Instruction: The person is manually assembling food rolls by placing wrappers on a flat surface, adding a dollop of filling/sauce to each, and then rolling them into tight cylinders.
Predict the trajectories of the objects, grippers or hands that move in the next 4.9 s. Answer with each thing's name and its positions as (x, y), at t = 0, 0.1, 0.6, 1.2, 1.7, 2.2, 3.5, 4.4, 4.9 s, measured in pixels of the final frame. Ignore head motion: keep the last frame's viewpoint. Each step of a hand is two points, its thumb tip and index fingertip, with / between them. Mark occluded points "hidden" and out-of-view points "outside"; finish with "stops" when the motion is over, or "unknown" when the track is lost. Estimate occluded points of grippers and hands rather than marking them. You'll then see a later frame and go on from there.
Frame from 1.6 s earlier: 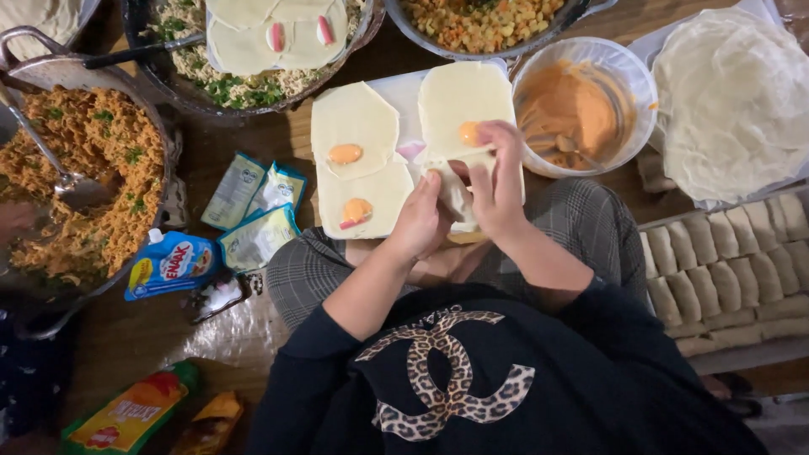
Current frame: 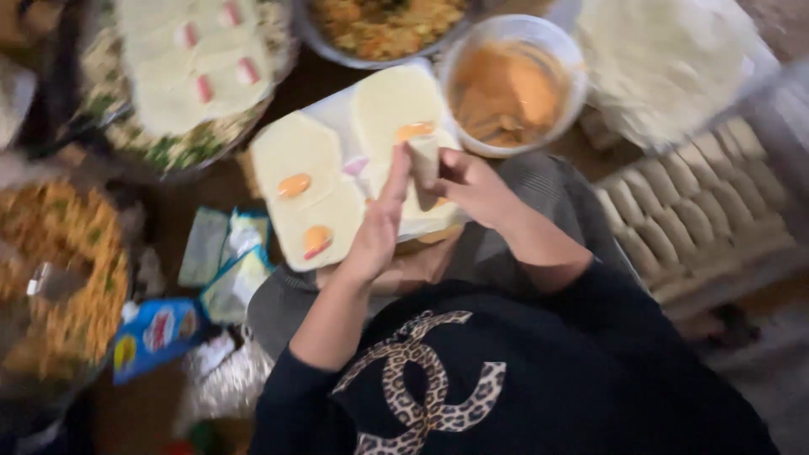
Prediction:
filled spring roll: (425, 167) (468, 160) (792, 156) (778, 167) (618, 216) hidden hidden hidden hidden
left hand: (376, 202)/(401, 152) (412, 203)/(425, 150) (380, 213)/(382, 192) (367, 213)/(377, 199) (264, 204)/(293, 161) (218, 193)/(213, 189) (266, 202)/(264, 203) (247, 201)/(252, 201) (251, 201)/(254, 205)
right hand: (421, 189)/(418, 155) (439, 179)/(438, 149) (747, 173)/(761, 160) (732, 187)/(746, 171) (417, 210)/(400, 187) (292, 205)/(293, 196) (282, 176)/(279, 175) (258, 197)/(249, 197) (265, 193)/(240, 192)

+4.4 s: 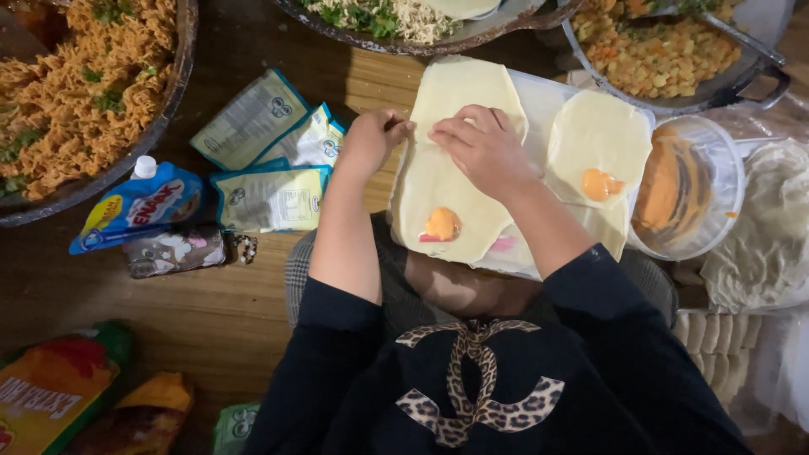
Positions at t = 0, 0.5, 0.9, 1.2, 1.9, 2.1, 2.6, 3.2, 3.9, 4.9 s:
spring roll wrapper with orange filling: (468, 104) (468, 105) (469, 108) (476, 109) (471, 104) (469, 104) (464, 108) (467, 107) (472, 81) (480, 99)
left hand: (408, 128)/(406, 129) (412, 132)/(407, 136) (417, 127)/(414, 127) (452, 131)/(453, 124) (443, 121)/(449, 109) (444, 125)/(449, 109) (451, 139)/(454, 124) (448, 120)/(447, 102) (459, 72)/(465, 64) (457, 116)/(467, 99)
right hand: (447, 144)/(438, 137) (455, 144)/(436, 125) (517, 164)/(521, 149) (511, 169)/(514, 163) (482, 145)/(482, 148) (481, 145)/(480, 132) (471, 143)/(473, 129) (487, 128)/(497, 115) (504, 87)/(503, 73) (502, 124)/(498, 97)

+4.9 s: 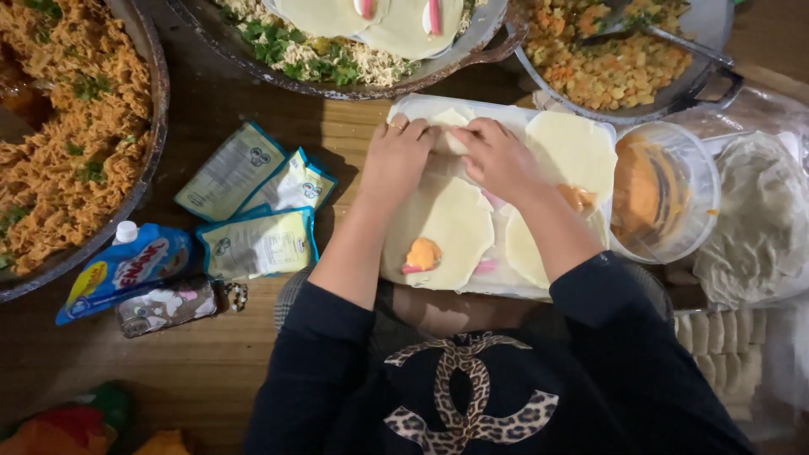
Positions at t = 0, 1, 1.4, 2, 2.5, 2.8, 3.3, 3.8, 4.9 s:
spring roll wrapper with orange filling: (447, 133) (451, 110) (477, 203) (633, 324) (788, 326) (804, 364) (793, 367) hidden hidden
left hand: (422, 154)/(429, 138) (423, 123)/(431, 98) (440, 159)/(485, 177) (531, 261)/(651, 288) outside/(748, 389) (706, 352)/(658, 333) (606, 300)/(579, 290) (570, 281)/(564, 273) (564, 189)/(560, 187)
right hand: (466, 158)/(457, 134) (466, 123)/(465, 90) (487, 192)/(486, 162) (620, 404)/(673, 316) outside/(786, 300) (792, 364)/(802, 362) (787, 372)/(793, 365) (765, 359)/(768, 354) (615, 190)/(621, 190)

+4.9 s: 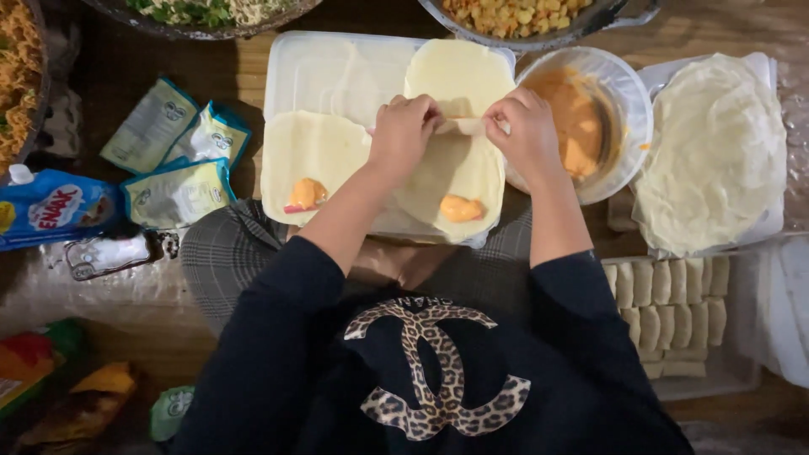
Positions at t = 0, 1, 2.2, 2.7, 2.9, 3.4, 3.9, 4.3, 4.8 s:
spring roll wrapper with orange filling: (460, 88) (454, 90) (457, 90) (458, 90) (459, 90) (459, 88) (458, 77) (456, 59) (466, 59)
left hand: (437, 122)/(434, 120) (403, 135)/(399, 134) (444, 143)/(445, 112) (454, 145)/(450, 112) (452, 136)/(451, 113) (442, 127)/(443, 109) (429, 102)/(433, 80) (425, 61)/(435, 43) (439, 68)/(435, 54)
right hand: (485, 119)/(490, 119) (473, 127)/(464, 112) (475, 126)/(472, 124) (468, 138)/(469, 107) (469, 131)/(471, 110) (470, 129)/(478, 103) (478, 94)/(473, 88) (486, 61)/(478, 50) (482, 70)/(472, 42)

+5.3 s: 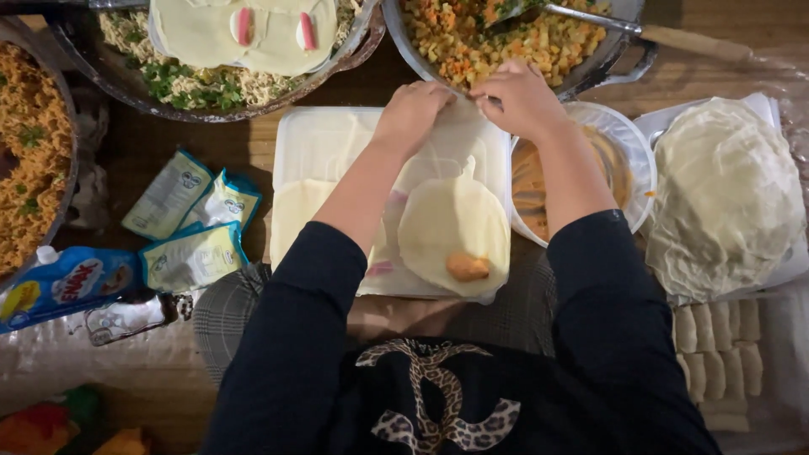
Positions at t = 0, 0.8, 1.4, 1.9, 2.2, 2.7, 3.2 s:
spring roll wrapper with orange filling: (461, 101) (462, 201) (507, 292) (607, 361) (726, 370) outside (791, 355)
left hand: (429, 115)/(450, 101) (385, 156)/(484, 170) (406, 236)/(527, 242) (526, 280)/(649, 317) (677, 427)/(672, 424) (542, 331)/(537, 326) (537, 316)/(532, 310)
right hand: (478, 105)/(471, 95) (481, 201)/(480, 145) (497, 397)/(529, 281) (614, 404)/(613, 354) (756, 364)/(735, 330) (804, 370)/outside (799, 364)/(796, 356)

